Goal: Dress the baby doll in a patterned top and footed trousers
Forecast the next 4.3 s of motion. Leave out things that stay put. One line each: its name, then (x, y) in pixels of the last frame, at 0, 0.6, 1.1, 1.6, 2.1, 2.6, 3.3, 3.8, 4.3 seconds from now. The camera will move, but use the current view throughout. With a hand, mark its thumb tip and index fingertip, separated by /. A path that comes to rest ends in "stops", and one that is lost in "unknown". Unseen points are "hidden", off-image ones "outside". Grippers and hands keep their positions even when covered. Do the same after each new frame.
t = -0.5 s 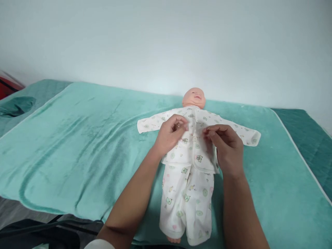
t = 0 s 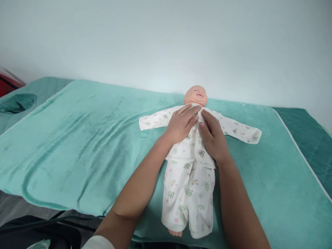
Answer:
left hand: (197, 117)/(202, 108) (195, 117)/(200, 111) (150, 128)/(151, 114) (144, 128)/(140, 115) (140, 118)/(136, 113) (137, 117)/(129, 110) (136, 122)/(132, 117) (159, 181)/(163, 178) (179, 230)/(176, 225)
right hand: (200, 124)/(200, 111) (202, 119)/(197, 111) (229, 131)/(232, 122) (248, 138)/(254, 134) (250, 137)/(254, 134) (259, 139)/(265, 130) (256, 139)/(262, 130) (223, 203)/(226, 192) (190, 229)/(184, 226)

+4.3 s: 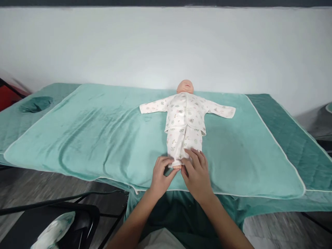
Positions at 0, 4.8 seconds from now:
left hand: (178, 168)/(175, 162) (158, 90)/(165, 78)
right hand: (185, 165)/(181, 162) (236, 114)/(268, 76)

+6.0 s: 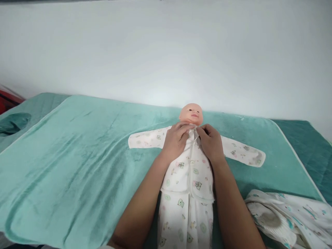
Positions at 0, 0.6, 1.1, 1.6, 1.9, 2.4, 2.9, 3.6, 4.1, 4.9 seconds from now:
white patterned baby top: (189, 160) (190, 161) (190, 161) (191, 163) (190, 163) (191, 162) (193, 156) (192, 152) stops
left hand: (187, 131)/(197, 128) (194, 144)/(197, 144) (196, 146)/(195, 144) (194, 171)/(194, 169) (192, 169)/(194, 169) (198, 172)/(194, 168) (187, 157)/(180, 154) (189, 155)/(190, 161) (157, 142)/(157, 146) (171, 138)/(179, 128)
right hand: (198, 128)/(199, 135) (199, 139)/(195, 138) (200, 141)/(199, 140) (198, 150)/(198, 154) (197, 165)/(199, 170) (200, 163)/(200, 170) (234, 149)/(237, 148) (213, 137)/(210, 130) (222, 135)/(217, 131) (210, 143)/(205, 130)

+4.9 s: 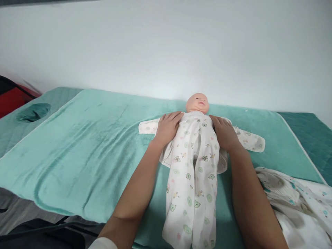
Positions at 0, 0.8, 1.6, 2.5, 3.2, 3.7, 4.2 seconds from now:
white patterned baby top: (195, 138) (195, 138) (170, 140) (171, 144) (171, 144) (170, 144) (222, 150)
baby doll: (196, 139) (196, 139) (195, 139) (202, 140) (202, 141) (198, 140) (198, 140)
left hand: (177, 123)/(185, 115) (173, 125)/(183, 113) (168, 126)/(174, 118) (165, 130)/(168, 119) (165, 126)/(165, 119) (161, 128)/(161, 121) (178, 129)/(181, 120)
right hand: (214, 129)/(209, 117) (216, 127)/(211, 119) (181, 122)/(179, 120) (183, 122)/(182, 121) (181, 124)/(180, 121) (207, 121)/(202, 116) (231, 131)/(225, 122)

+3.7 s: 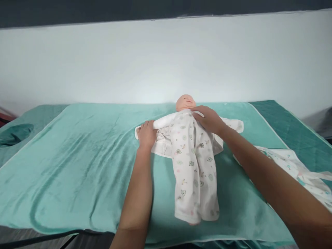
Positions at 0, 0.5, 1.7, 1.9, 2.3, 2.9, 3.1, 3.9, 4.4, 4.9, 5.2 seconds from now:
white patterned baby top: (166, 142) (213, 138) (216, 133) (213, 134) (211, 132) stops
white patterned baby trousers: (194, 167) (194, 167) (194, 167) (194, 167) (194, 167) (194, 167) (194, 167) (189, 170) (189, 173) (188, 174) (191, 180)
baby doll: (190, 133) (194, 133) (193, 132) (192, 132) (192, 133) (198, 133) (198, 134) (184, 135) stops
left hand: (156, 129)/(155, 122) (171, 125)/(173, 118) (204, 122)/(207, 118) (198, 118)/(202, 114) (196, 116)/(198, 111) (208, 122)/(209, 117) (192, 117)/(192, 113) (174, 127)/(170, 124) (172, 130)/(169, 132) (167, 133)/(166, 133) (169, 147)/(167, 150)
right hand: (194, 115)/(190, 112) (215, 121)/(209, 115) (222, 118)/(217, 118) (224, 117)/(219, 117) (223, 118)/(220, 116) (217, 125)/(214, 110) (207, 125)/(206, 114) (185, 122)/(188, 116) (189, 126)/(193, 131) (200, 141)/(203, 144) (200, 143)/(202, 144)

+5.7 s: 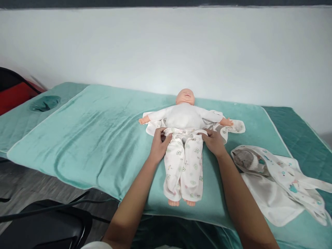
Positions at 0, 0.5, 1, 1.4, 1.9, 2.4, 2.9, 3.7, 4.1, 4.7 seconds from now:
white patterned baby trousers: (184, 165) (183, 152) (182, 153) (183, 156) (183, 156) (183, 157) (183, 158) (184, 162) (184, 164) (184, 173)
left hand: (171, 134)/(168, 130) (172, 122)/(171, 119) (173, 124)/(171, 124) (173, 129)/(171, 131) (173, 129)/(170, 132) (173, 128)/(169, 133) (175, 137)/(168, 144) (174, 136)/(170, 141) (172, 145)/(167, 154) (177, 158)/(173, 154)
right hand: (199, 134)/(201, 138) (195, 135)/(196, 127) (195, 135)/(200, 135) (198, 135)/(205, 137) (200, 134)/(206, 138) (199, 133)/(207, 139) (200, 134)/(202, 133) (197, 146)/(199, 150) (199, 144)/(200, 147) (193, 181)/(196, 168)

